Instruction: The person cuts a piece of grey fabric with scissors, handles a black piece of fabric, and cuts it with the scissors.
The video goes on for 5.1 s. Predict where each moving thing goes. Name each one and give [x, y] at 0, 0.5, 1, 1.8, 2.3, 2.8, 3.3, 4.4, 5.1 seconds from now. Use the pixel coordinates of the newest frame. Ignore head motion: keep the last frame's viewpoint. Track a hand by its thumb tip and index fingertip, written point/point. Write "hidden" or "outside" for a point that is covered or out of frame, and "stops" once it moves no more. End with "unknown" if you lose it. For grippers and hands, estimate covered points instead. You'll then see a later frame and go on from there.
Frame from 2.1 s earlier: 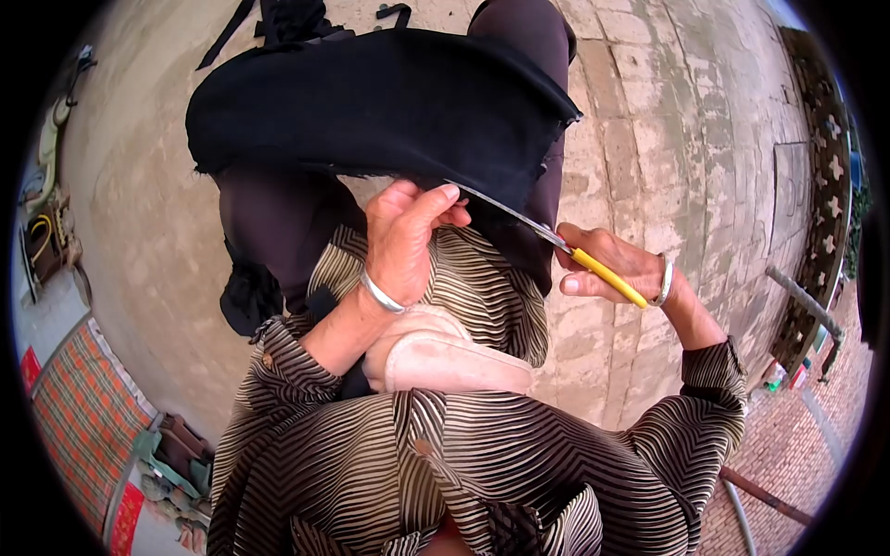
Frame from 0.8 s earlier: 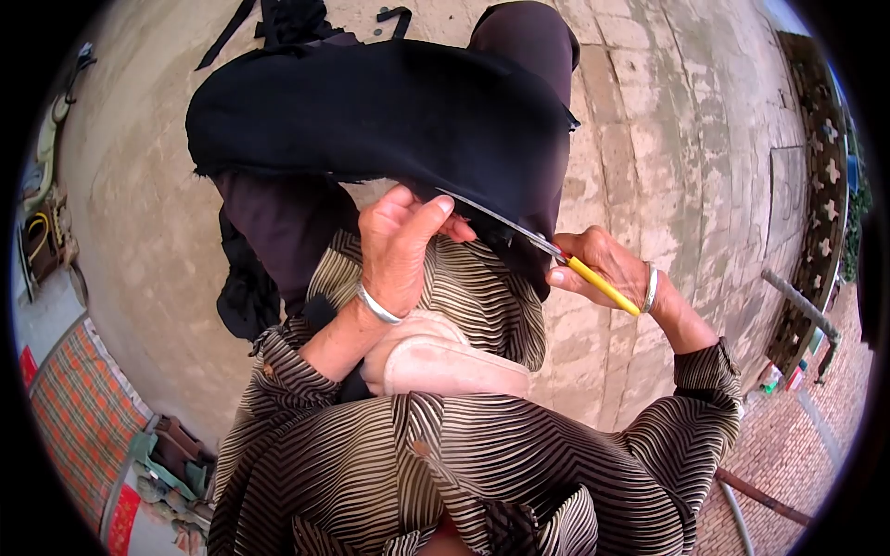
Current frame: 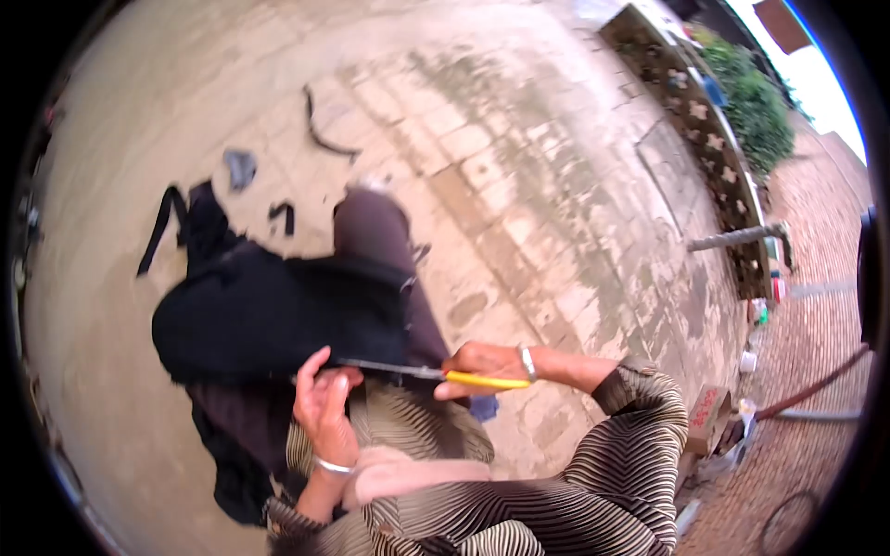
scissors with yellow and red handles: [434, 374] [419, 384] [424, 392] [424, 397] [422, 402] [416, 411] [414, 414] [405, 410] [396, 409]
large black piece of fabric: [278, 317] [264, 326] [247, 339] [260, 344] [257, 351] [256, 355] [256, 351] stops
left hand: [342, 377]/[330, 351] [320, 370]/[317, 348] [301, 364]/[293, 338] [301, 381]/[307, 365] [298, 394]/[283, 373] [315, 393]/[300, 375] [332, 391]/[290, 360] [339, 398]/[287, 360] [338, 399]/[275, 358]
right hand: [439, 396]/[464, 387] [425, 406]/[454, 400] [424, 414]/[456, 409] [424, 421]/[455, 410] [420, 426]/[452, 415] [414, 433]/[444, 426] [407, 438]/[437, 422] [402, 440]/[425, 419] [400, 452]/[410, 416]

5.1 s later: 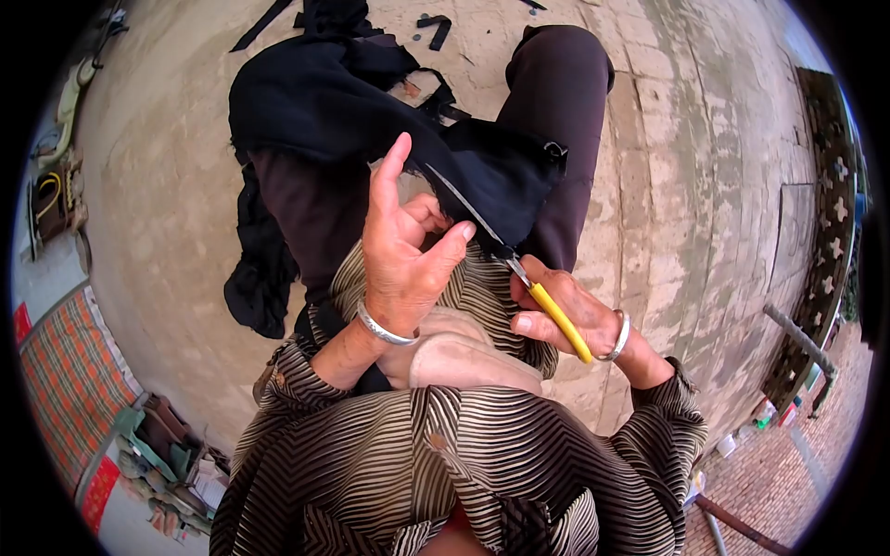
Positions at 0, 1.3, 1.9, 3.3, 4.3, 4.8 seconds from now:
scissors with yellow and red handles: [521, 274] [521, 281] [515, 260] [511, 256] stops
large black piece of fabric: [373, 117] [372, 111] [372, 97] [364, 94] stops
left hand: [466, 227]/[405, 139] [421, 172]/[415, 141] [450, 180]/[438, 122] [446, 177]/[439, 122] stops
right hand: [506, 329]/[524, 290] [506, 310]/[536, 309] [503, 288]/[521, 293] stops

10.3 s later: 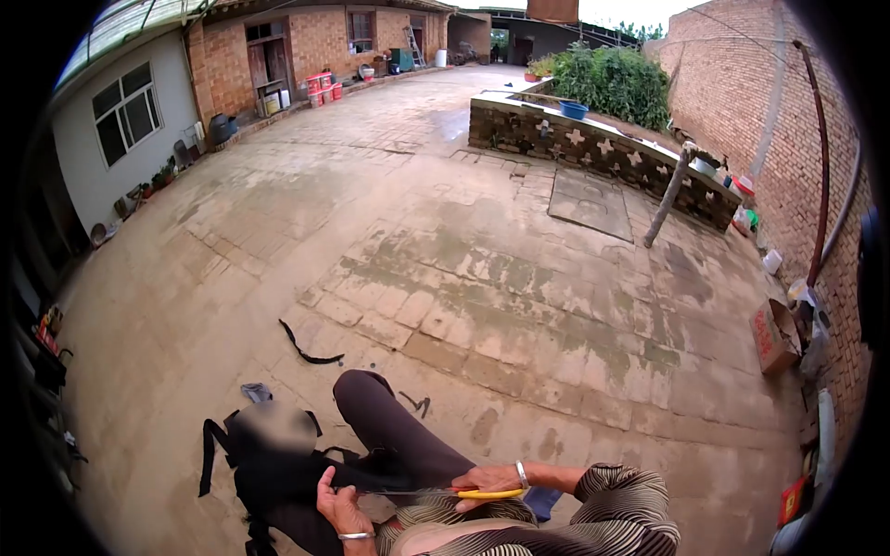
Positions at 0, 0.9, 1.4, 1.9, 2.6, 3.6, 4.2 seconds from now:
scissors with yellow and red handles: [451, 493] [463, 496] [463, 496] [464, 495] [484, 477] [493, 447] [492, 426]
large black piece of fabric: [292, 477] [297, 478] [298, 479] [297, 479] [300, 476] [302, 475] [220, 439]
left hand: [352, 488]/[332, 467] [353, 487]/[335, 468] [353, 488]/[337, 468] [353, 487]/[337, 468] [352, 488]/[335, 468] [335, 487]/[318, 462] [145, 425]/[133, 402]
right hand: [455, 510]/[471, 497] [465, 512]/[477, 496] [465, 512]/[475, 497] [466, 511]/[475, 497] [472, 487]/[480, 485] [486, 449]/[494, 468] [487, 434]/[498, 436]

